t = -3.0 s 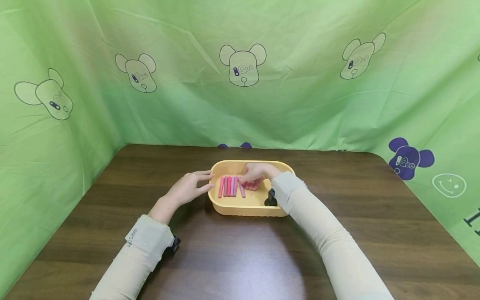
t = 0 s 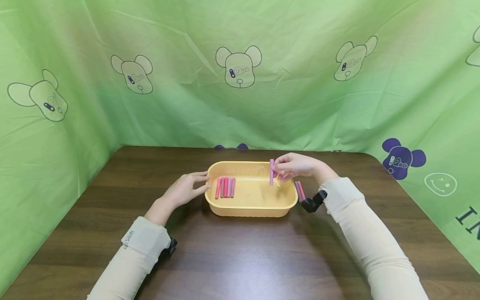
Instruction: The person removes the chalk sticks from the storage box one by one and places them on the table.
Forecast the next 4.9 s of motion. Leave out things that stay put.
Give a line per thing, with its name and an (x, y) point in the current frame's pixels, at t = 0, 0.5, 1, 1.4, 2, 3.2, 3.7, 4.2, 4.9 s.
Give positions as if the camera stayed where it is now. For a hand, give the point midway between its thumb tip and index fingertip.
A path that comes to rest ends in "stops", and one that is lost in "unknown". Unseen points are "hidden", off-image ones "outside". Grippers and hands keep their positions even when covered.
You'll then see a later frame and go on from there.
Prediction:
light purple chalk stick: (271, 172) (279, 173) (288, 173) (295, 174) (303, 179) (308, 189) stops
right hand: (285, 171) (292, 172) (302, 172) (309, 174) (318, 177) (321, 188) (318, 190) (318, 188) (306, 173)

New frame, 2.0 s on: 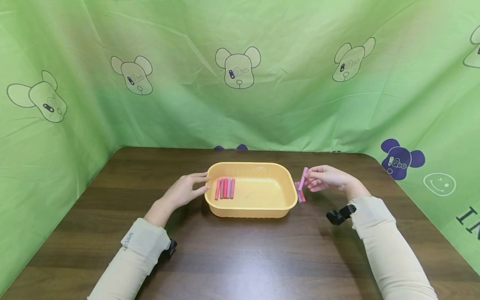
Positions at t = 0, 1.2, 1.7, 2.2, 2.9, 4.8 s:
light purple chalk stick: (303, 179) (307, 190) stops
right hand: (317, 178) (321, 188) (318, 190) (318, 189) (305, 174) (261, 175)

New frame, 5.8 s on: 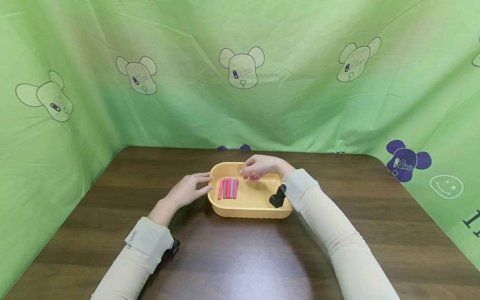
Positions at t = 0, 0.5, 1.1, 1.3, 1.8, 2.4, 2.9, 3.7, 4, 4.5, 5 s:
dusty pink chalk stick: (235, 188) (235, 188) (235, 188) (235, 188) (235, 189) (237, 190) (240, 188) (245, 183) (249, 182) (251, 180) (255, 179)
right hand: (254, 174) (251, 181) (252, 186) (251, 186) (249, 186) (250, 186) (252, 186) (258, 179) (261, 178) (264, 177) (267, 177)

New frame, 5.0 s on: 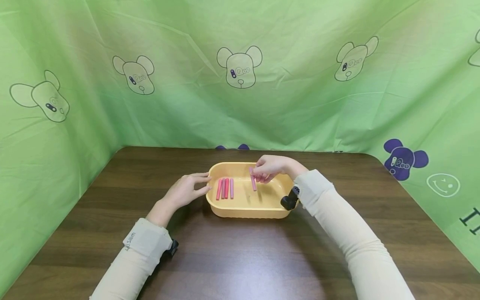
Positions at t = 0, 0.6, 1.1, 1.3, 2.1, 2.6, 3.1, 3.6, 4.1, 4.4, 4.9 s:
dusty pink chalk stick: (253, 179) (258, 180) (265, 179) (267, 178) (277, 178) (283, 177) (291, 175) (298, 176) (302, 179) (306, 182) (310, 185)
right hand: (266, 177) (271, 176) (277, 176) (280, 176) (290, 176) (297, 175) (305, 173) (311, 174) (316, 177) (320, 180) (324, 182)

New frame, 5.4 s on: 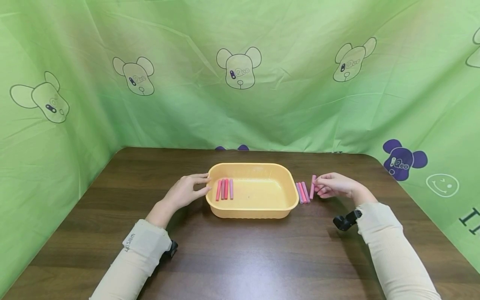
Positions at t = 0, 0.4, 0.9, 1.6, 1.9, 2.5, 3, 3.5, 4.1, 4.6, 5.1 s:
right hand: (327, 185) (325, 186) (324, 188) (322, 191) (322, 190) (315, 178) (300, 171) (286, 170) (271, 171) (262, 173) (257, 175)

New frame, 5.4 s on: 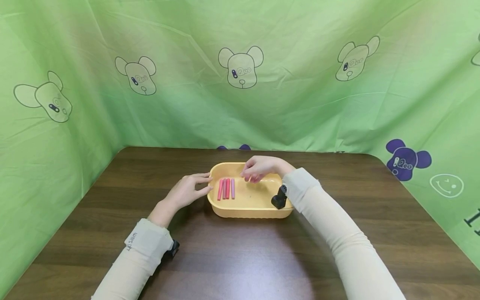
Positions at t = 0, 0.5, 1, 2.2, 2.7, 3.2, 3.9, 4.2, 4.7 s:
light purple chalk stick: (233, 188) (233, 188) (233, 188) (233, 189) (234, 189) (236, 186) (242, 179) (244, 178) (249, 177)
right hand: (256, 177) (251, 177) (248, 180) (247, 187) (247, 186) (249, 184) (255, 177) (258, 176) (262, 176)

